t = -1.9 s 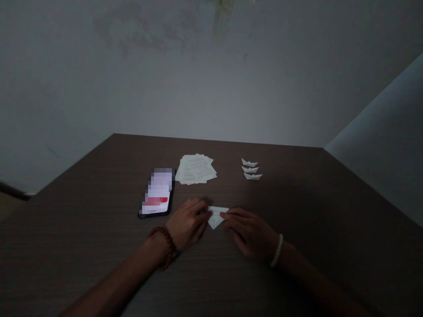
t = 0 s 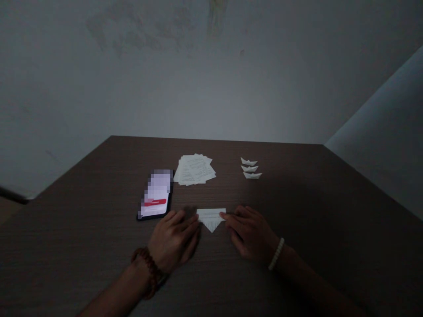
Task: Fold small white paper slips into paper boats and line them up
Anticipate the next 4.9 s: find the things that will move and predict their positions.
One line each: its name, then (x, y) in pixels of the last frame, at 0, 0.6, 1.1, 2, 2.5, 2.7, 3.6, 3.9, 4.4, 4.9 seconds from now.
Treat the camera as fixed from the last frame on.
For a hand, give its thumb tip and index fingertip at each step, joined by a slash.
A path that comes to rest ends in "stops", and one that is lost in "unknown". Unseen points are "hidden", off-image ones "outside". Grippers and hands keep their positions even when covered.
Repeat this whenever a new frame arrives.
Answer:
left hand: (197, 231)/(202, 225) (199, 233)/(203, 229) (200, 231)/(202, 229) (201, 217)/(201, 219) (201, 217)/(203, 219) (201, 217)/(203, 221) (207, 220)/(210, 222) (204, 217)/(206, 220) (196, 215)/(199, 217) (196, 219)/(202, 220)
right hand: (232, 232)/(220, 217) (218, 239)/(204, 228) (233, 227)/(222, 218) (218, 222)/(221, 217) (218, 221)/(218, 217) (218, 221)/(218, 217) (214, 220)/(214, 220) (223, 216)/(222, 217) (225, 213)/(223, 216) (225, 219)/(219, 220)

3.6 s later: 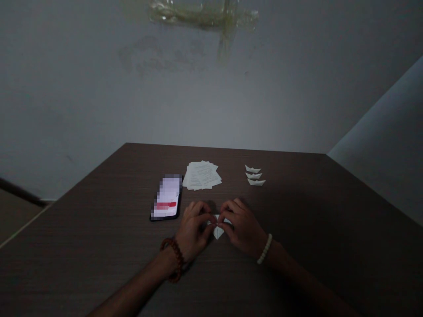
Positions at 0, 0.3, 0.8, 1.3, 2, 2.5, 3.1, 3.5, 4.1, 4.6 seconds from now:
folded white paper slip: (218, 225) (217, 220) (217, 215) (217, 219) stops
left hand: (214, 223)/(217, 225) (211, 220)/(214, 223) (205, 217)/(207, 220) (204, 222)/(209, 223) (209, 227)/(209, 230) (211, 230)/(211, 235) (213, 223)/(210, 227) stops
right hand: (220, 224)/(220, 224) (229, 220)/(228, 221) (231, 217)/(229, 220) (231, 223)/(226, 224) (227, 227)/(223, 225) (228, 230)/(226, 232) (225, 224)/(222, 213) (225, 224)/(222, 210) (226, 226)/(219, 226) (227, 232)/(217, 230)

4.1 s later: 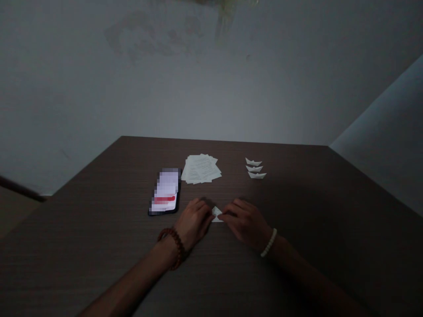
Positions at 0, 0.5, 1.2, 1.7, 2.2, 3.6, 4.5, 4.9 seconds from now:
left hand: (213, 215)/(211, 219) (211, 215)/(211, 218) (212, 215)/(212, 217) (209, 220)/(216, 219) (209, 234)/(220, 226) (204, 230)/(206, 223) (208, 241)/(221, 228) (209, 240)/(220, 229)
right hand: (226, 219)/(219, 219) (227, 225)/(217, 223) (244, 226)/(237, 227) (240, 242)/(224, 237) (238, 242)/(224, 235) (236, 241)/(221, 231) (238, 235)/(222, 223) (244, 227)/(232, 217)

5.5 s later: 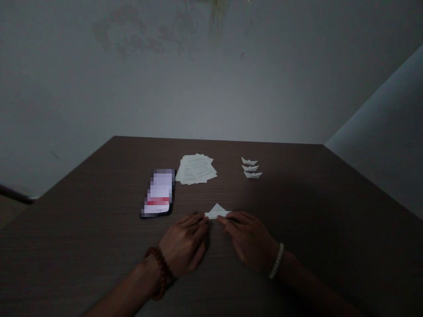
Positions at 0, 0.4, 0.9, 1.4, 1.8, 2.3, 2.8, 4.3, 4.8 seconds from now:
left hand: (203, 239)/(214, 228) (204, 234)/(209, 230) (209, 220)/(210, 222) (212, 215)/(216, 208) (209, 215)/(212, 216) (208, 218)/(214, 217) (208, 219)/(217, 215) (208, 219)/(211, 223) (209, 219)/(211, 222)
right hand: (232, 234)/(217, 223) (242, 229)/(231, 219) (227, 218)/(226, 208) (224, 216)/(227, 211) (227, 214)/(226, 214) (230, 216)/(220, 216) (232, 224)/(216, 217) (228, 226)/(219, 226) (225, 228)/(214, 225)

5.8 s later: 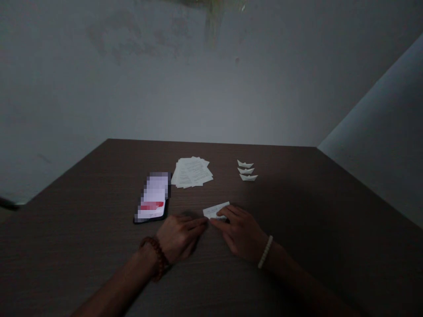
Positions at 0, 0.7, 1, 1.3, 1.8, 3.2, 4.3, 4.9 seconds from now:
left hand: (197, 234)/(208, 229) (199, 236)/(210, 226) (199, 235)/(208, 227) (199, 238)/(210, 229) (198, 238)/(211, 227) (201, 235)/(210, 226) (204, 228)/(208, 221) (210, 231)/(215, 224)
right hand: (225, 231)/(210, 223) (226, 231)/(211, 224) (226, 231)/(212, 225) (225, 231)/(212, 225) (225, 230)/(213, 225) (226, 230)/(212, 224) (227, 213)/(220, 207) (227, 213)/(223, 213)

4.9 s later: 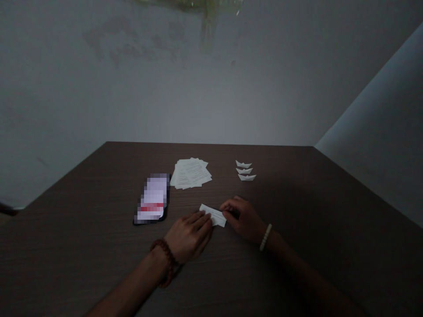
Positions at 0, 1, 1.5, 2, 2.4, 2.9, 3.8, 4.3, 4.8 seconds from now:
left hand: (210, 231)/(215, 224) (209, 234)/(214, 227) (209, 237)/(216, 228) (207, 239)/(221, 226) stops
right hand: (226, 213)/(222, 213) (224, 222)/(223, 225) (224, 221)/(223, 223) (224, 220)/(222, 222) (225, 216)/(224, 216) (234, 234)/(226, 236) (233, 234)/(224, 234) stops

